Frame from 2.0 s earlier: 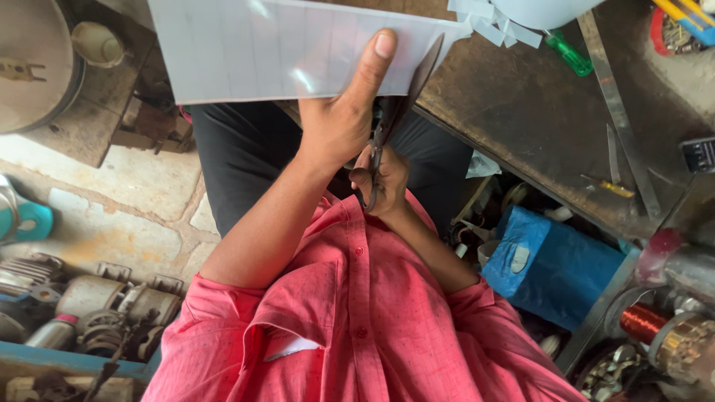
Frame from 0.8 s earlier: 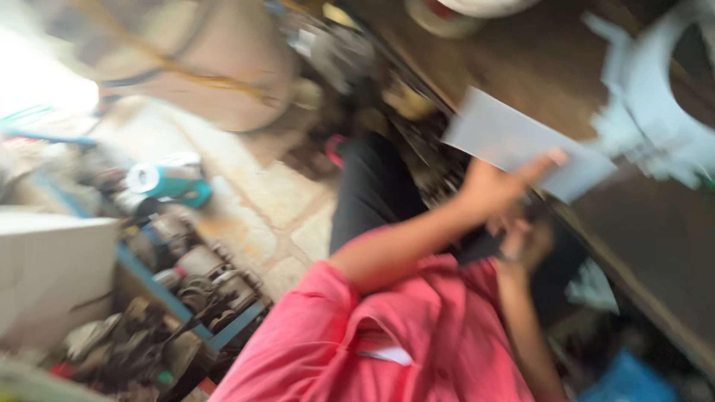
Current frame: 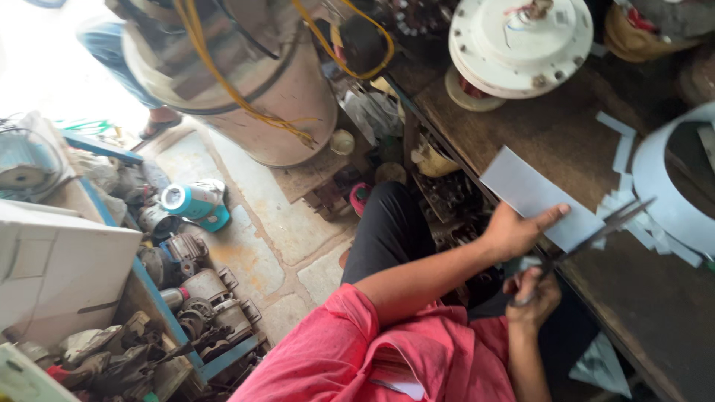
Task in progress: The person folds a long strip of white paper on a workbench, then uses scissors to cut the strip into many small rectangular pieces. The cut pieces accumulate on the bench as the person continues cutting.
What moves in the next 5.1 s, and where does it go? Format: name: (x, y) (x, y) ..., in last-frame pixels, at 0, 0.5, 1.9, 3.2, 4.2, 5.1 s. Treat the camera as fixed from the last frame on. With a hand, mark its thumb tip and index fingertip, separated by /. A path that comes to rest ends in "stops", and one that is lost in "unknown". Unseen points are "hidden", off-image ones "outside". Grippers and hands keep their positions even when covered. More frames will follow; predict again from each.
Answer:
white paper strip: (541, 199) (504, 187) (511, 210) (528, 222) (512, 212) (510, 214)
large metal scissors: (570, 255) (526, 259) (536, 275) (560, 273) (521, 278) (531, 276)
left hand: (564, 208)/(552, 198) (540, 190)/(535, 187) (561, 226)/(557, 233) (563, 234)/(557, 236) (555, 220)/(547, 225) (563, 230)/(556, 234)
right hand: (539, 268)/(524, 270) (484, 295)/(491, 286) (496, 304)/(498, 296) (522, 294)/(511, 290) (480, 311)/(495, 287) (486, 300)/(492, 298)

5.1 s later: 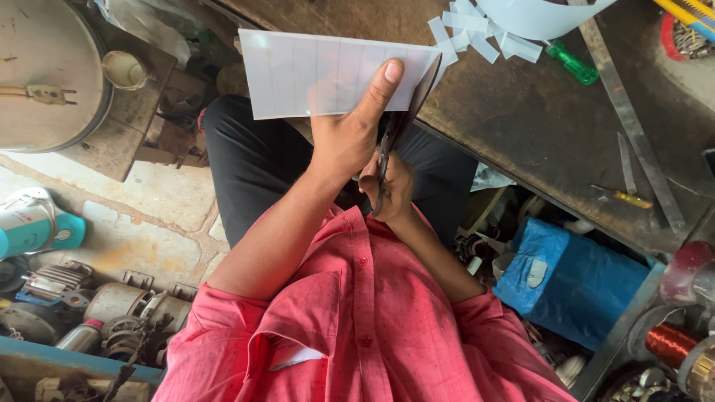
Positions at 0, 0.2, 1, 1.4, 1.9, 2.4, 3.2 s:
white paper strip: (335, 76) (352, 99) (364, 92) (363, 75) (323, 42) (351, 84) (365, 85)
large metal scissors: (397, 132) (410, 139) (423, 120) (418, 104) (427, 96) (484, 76) hidden
pile of small white paper pieces: (478, 33) (478, 33) (478, 33) (478, 33) (478, 33) (478, 33) (454, 18)
left hand: (396, 71)/(395, 77) (409, 94)/(406, 100) (410, 94)/(405, 105) (393, 67)/(388, 72) (336, 30)/(339, 22) (377, 97)/(375, 73) (388, 98)/(386, 87)
right hand: (362, 181)/(373, 171) (372, 191)/(378, 163) (385, 172)/(385, 151) (388, 155)/(382, 151) (388, 140)/(386, 134) (476, 91)/(500, 91) (460, 64)/(481, 42)

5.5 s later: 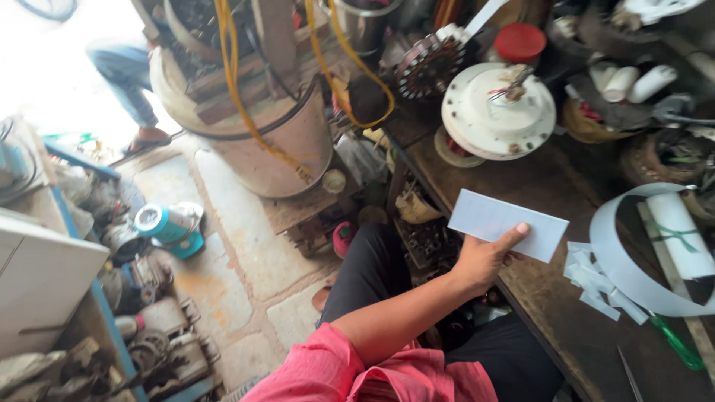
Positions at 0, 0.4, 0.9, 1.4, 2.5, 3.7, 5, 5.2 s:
white paper strip: (507, 224) (530, 239) (494, 248) (499, 254) (493, 254) (494, 277) (503, 255) (507, 258)
large metal scissors: hidden hidden (498, 326) (506, 327) (500, 322) (512, 331) (501, 319) (501, 320)
left hand: (525, 227)/(520, 227) (545, 240)/(540, 230) (518, 256)/(514, 251) (528, 266)/(526, 270) (524, 266)/(520, 267) (528, 295)/(526, 298) (515, 259)/(512, 258) (520, 263)/(518, 261)

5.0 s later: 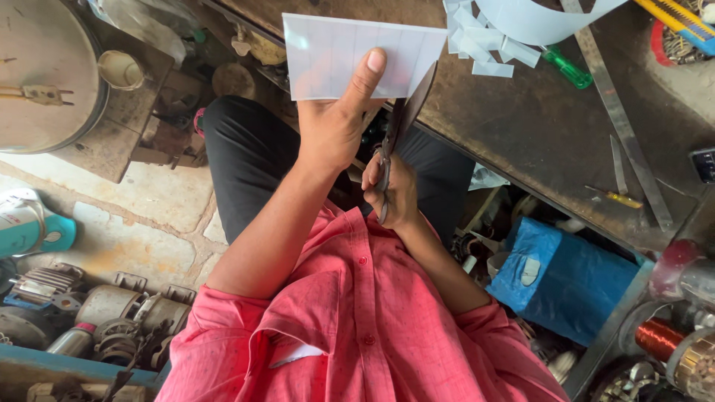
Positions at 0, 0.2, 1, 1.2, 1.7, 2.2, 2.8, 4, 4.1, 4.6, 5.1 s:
white paper strip: (361, 59) (366, 62) (371, 57) (380, 83) (381, 90) (400, 69) (406, 48) (357, 57) (363, 59) (358, 63) (353, 61)
large metal scissors: (395, 134) (397, 136) (399, 130) (410, 138) (412, 140) (424, 109) (431, 83) (384, 132) (384, 133) (383, 134) (384, 128)
left hand: (376, 58)/(376, 55) (381, 62)/(382, 59) (385, 59)/(385, 62) (397, 81)/(395, 86) (401, 94)/(402, 93) (410, 75)/(407, 82) (414, 51)/(410, 56) (368, 49)/(370, 52) (374, 54)/(376, 57) (370, 59)/(374, 65) (366, 57)/(371, 66)
right hand: (365, 197)/(376, 176) (367, 196)/(378, 178) (365, 179)/(375, 175) (374, 192)/(378, 171) (373, 186)/(380, 174) (401, 139)/(396, 133) (407, 127)/(398, 131) (358, 192)/(366, 172) (359, 194)/(368, 174) (357, 190)/(366, 173) (355, 180)/(366, 173)

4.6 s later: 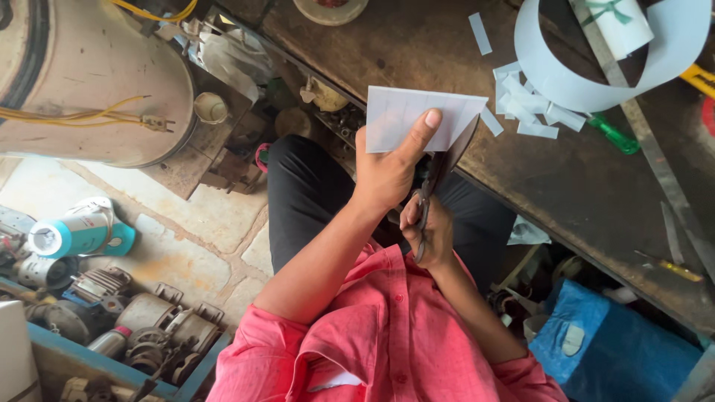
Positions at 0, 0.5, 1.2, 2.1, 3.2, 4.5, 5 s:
white paper strip: (421, 119) (416, 118) (419, 145) (445, 125) (428, 92) (429, 131) (440, 156)
large metal scissors: (433, 182) (434, 177) (439, 180) (458, 157) (435, 167) (435, 182) (447, 191)
left hand: (433, 117)/(434, 122) (429, 116)/(432, 122) (437, 142)/(437, 149) (453, 129)/(450, 138) (427, 94)/(431, 98) (435, 126)/(439, 128) (451, 153)/(454, 158)
right hand: (405, 232)/(413, 217) (403, 222)/(412, 217) (408, 230)/(414, 215) (438, 192)/(433, 187) (421, 227)/(412, 208) (397, 231)/(409, 226) (411, 236)/(416, 218)

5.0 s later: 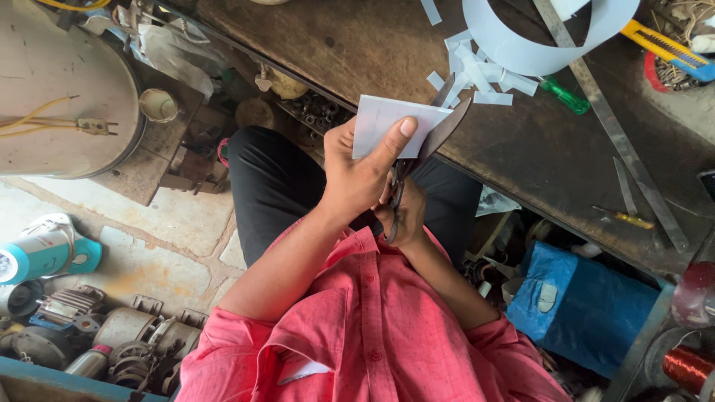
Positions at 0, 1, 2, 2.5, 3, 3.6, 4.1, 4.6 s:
white paper strip: (397, 128) (399, 112) (392, 104) (397, 114) (401, 128) (418, 107) (425, 84) (407, 62)
large metal scissors: (411, 165) (419, 144) (398, 164) (398, 159) (405, 165) (426, 138) (435, 110) (425, 116)
left hand: (407, 124)/(411, 130) (391, 103)/(395, 112) (385, 99)/(385, 112) (391, 109)/(391, 119) (398, 124)/(395, 137) (416, 107)/(413, 113) (420, 76)/(417, 82) (393, 54)/(398, 63)
right hand: (378, 213)/(384, 196) (396, 192)/(390, 182) (370, 218)/(381, 203) (374, 212)/(380, 198) (374, 211)/(381, 199) (398, 173)/(396, 170) (411, 152)/(405, 158) (407, 170)/(397, 160)

